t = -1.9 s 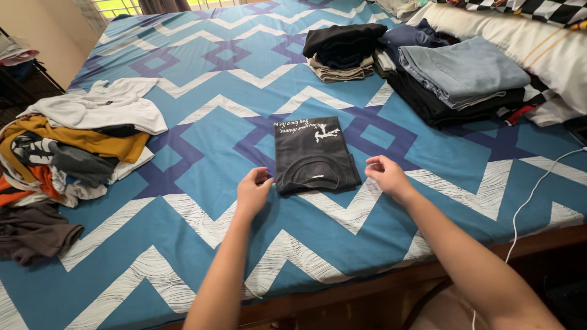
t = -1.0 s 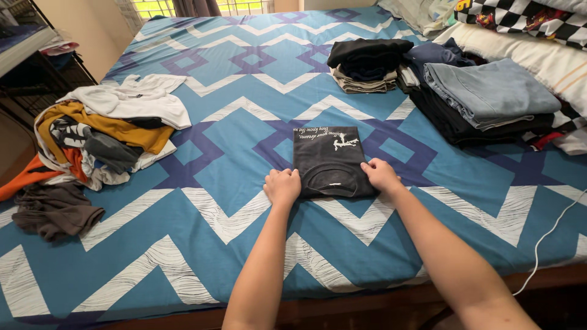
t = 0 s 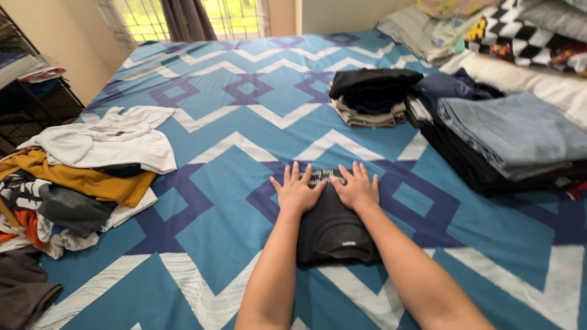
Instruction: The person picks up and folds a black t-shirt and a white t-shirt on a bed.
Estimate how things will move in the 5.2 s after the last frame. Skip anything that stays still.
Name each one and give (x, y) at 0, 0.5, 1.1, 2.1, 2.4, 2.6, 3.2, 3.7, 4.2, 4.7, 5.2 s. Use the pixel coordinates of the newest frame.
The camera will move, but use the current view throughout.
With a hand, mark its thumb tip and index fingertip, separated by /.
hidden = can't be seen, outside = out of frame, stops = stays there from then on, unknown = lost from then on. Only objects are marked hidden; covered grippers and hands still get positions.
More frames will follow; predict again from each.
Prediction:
folded black printed t-shirt: (332, 213) (332, 213) (338, 214) (311, 167) (302, 72) (300, 102) stops
left hand: (324, 183)/(307, 164) (315, 211)/(292, 191) (317, 221)/(291, 220) (264, 138)/(265, 130) (260, 72)/(257, 63) (274, 121)/(271, 120) (294, 169)/(286, 165) (282, 190)/(280, 191) (274, 188)/(282, 195) (214, 184)/(208, 184) (177, 163)/(170, 157)
right hand: (331, 179)/(341, 164) (352, 204)/(353, 185) (361, 221)/(381, 208) (352, 133)/(348, 136) (338, 76)/(337, 72) (333, 125)/(334, 131) (332, 163)/(342, 158) (328, 186)/(333, 179) (315, 199)/(325, 183) (307, 210)/(318, 190) (306, 216)/(318, 196)

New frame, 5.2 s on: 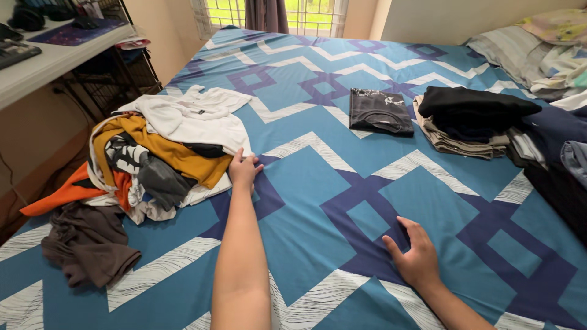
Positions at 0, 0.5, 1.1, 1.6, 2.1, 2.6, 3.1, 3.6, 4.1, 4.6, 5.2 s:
white t-shirt with basketball print: (194, 126) (204, 129) (244, 149) (336, 205) (452, 249) (428, 246) (427, 248) (419, 259) (407, 283) (408, 275) (431, 265)
left hand: (253, 155)/(246, 148) (255, 158)/(257, 158) (307, 190)/(310, 190) (439, 249)/(440, 252) (384, 238)/(371, 208) (374, 267)/(347, 238) (363, 236)/(356, 225) (352, 264)/(334, 251) (362, 246)/(356, 218) (338, 230)/(341, 223) (354, 192)/(337, 192)
right hand: (385, 238)/(400, 219) (384, 237)/(399, 218) (388, 227)/(404, 205) (419, 242)/(412, 229) outside/(579, 234) (473, 263)/(488, 246) (471, 263)/(488, 250) (469, 269)/(482, 260) (422, 269)/(423, 261) (434, 258)/(441, 243) (546, 219)/(541, 221)

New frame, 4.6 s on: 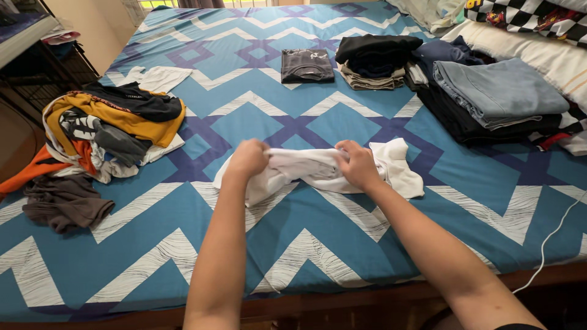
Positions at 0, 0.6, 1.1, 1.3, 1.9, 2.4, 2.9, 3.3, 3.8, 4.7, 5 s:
white t-shirt with basketball print: (312, 169) (323, 157) (332, 176) (323, 184) (308, 162) (313, 148) (291, 121) (293, 142) (290, 140) (305, 168) (306, 164)
left hand: (267, 155)/(271, 151) (265, 116)/(254, 118) (290, 165)/(287, 161) (275, 168)/(259, 170) (219, 134)/(198, 128) (201, 95)/(196, 92) (249, 52)/(219, 26) (212, 128)/(201, 130) (274, 213)/(255, 182) (250, 158)/(244, 155) (244, 118)/(232, 110)
right hand: (333, 155)/(336, 144) (410, 116)/(409, 120) (400, 164)/(401, 161) (416, 171)/(410, 166) (444, 106)/(450, 110) (481, 82)/(473, 86) (424, 63)/(428, 62) (389, 134)/(395, 112) (389, 154)/(390, 146) (402, 147)/(415, 140) (393, 118)/(405, 110)

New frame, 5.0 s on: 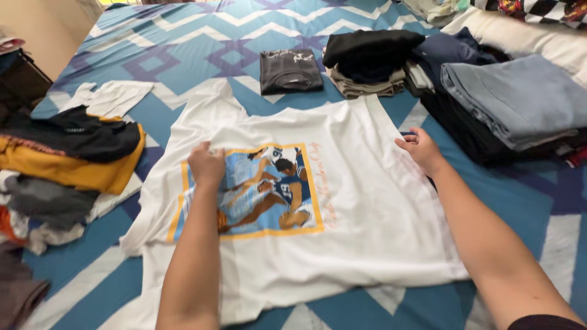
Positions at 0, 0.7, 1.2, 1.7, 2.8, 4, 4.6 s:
white t-shirt with basketball print: (298, 197) (288, 191) (297, 171) (296, 183) (302, 183) (300, 188) (298, 191)
left hand: (221, 148)/(206, 139) (213, 111)/(188, 105) (199, 66)/(194, 63) (180, 131)/(164, 133) (178, 272)/(179, 250) (160, 291)/(126, 243) (162, 273)/(135, 283)
right hand: (396, 139)/(407, 127) (370, 103)/(372, 98) (414, 65)/(416, 70) (397, 122)/(414, 126) (429, 216)/(428, 207) (457, 232)/(454, 220) (458, 211)/(454, 203)

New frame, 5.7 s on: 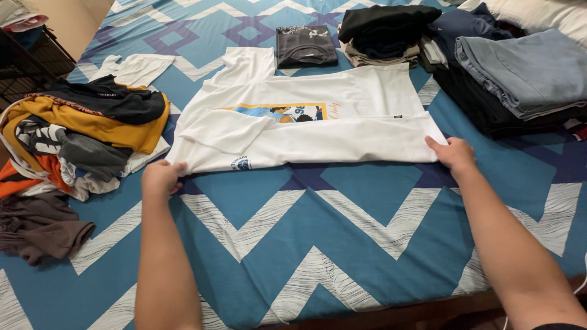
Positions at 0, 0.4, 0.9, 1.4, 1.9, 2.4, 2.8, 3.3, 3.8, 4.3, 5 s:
white t-shirt with basketball print: (298, 119) (304, 127) (315, 159) (315, 159) (305, 159) (304, 155) (310, 152) (308, 158) (314, 161) (310, 153) (311, 160)
left hand: (184, 166)/(178, 171) (155, 167)/(150, 173) (235, 187)/(225, 181) (318, 187)/(305, 167) (284, 182)/(274, 180) (257, 143)/(232, 128) (234, 125)/(218, 120) (222, 116)/(217, 118) (227, 118)/(222, 120) (195, 137)/(200, 129) (213, 204)/(207, 196)
right hand: (425, 144)/(442, 147) (445, 139)/(459, 131) (422, 160)/(434, 139) (406, 163)/(408, 145) (327, 178)/(327, 159) (286, 184)/(289, 159) (257, 140)/(267, 136) (273, 123)/(282, 119) (284, 121)/(290, 117) (275, 135)/(279, 130) (269, 206)/(274, 203)

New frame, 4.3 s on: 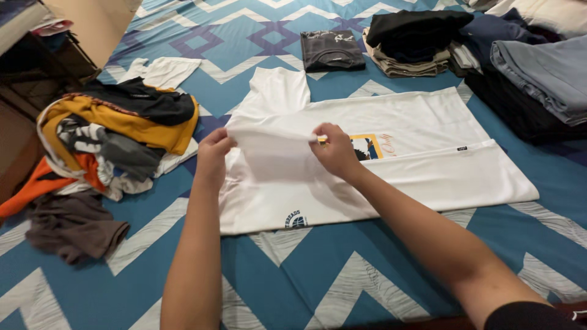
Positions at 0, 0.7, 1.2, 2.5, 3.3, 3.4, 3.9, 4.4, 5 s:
white t-shirt with basketball print: (344, 160) (345, 167) (340, 164) (340, 164) (340, 164) (340, 164) (343, 166) (339, 169) (342, 176)
left hand: (233, 143)/(238, 135) (249, 209)/(244, 201) (277, 174)/(264, 167) (289, 180)/(270, 164) (271, 181)/(242, 168) (266, 181)/(239, 171) (247, 184)/(203, 192) (245, 201)/(210, 207) (288, 152)/(267, 140)
right hand: (311, 141)/(316, 136) (308, 212)/(312, 209) (289, 190)/(286, 175) (291, 190)/(293, 169) (478, 171)/(482, 154) (487, 169)/(494, 154) (486, 170)/(506, 177) (492, 174)/(522, 163) (429, 157)/(426, 141)

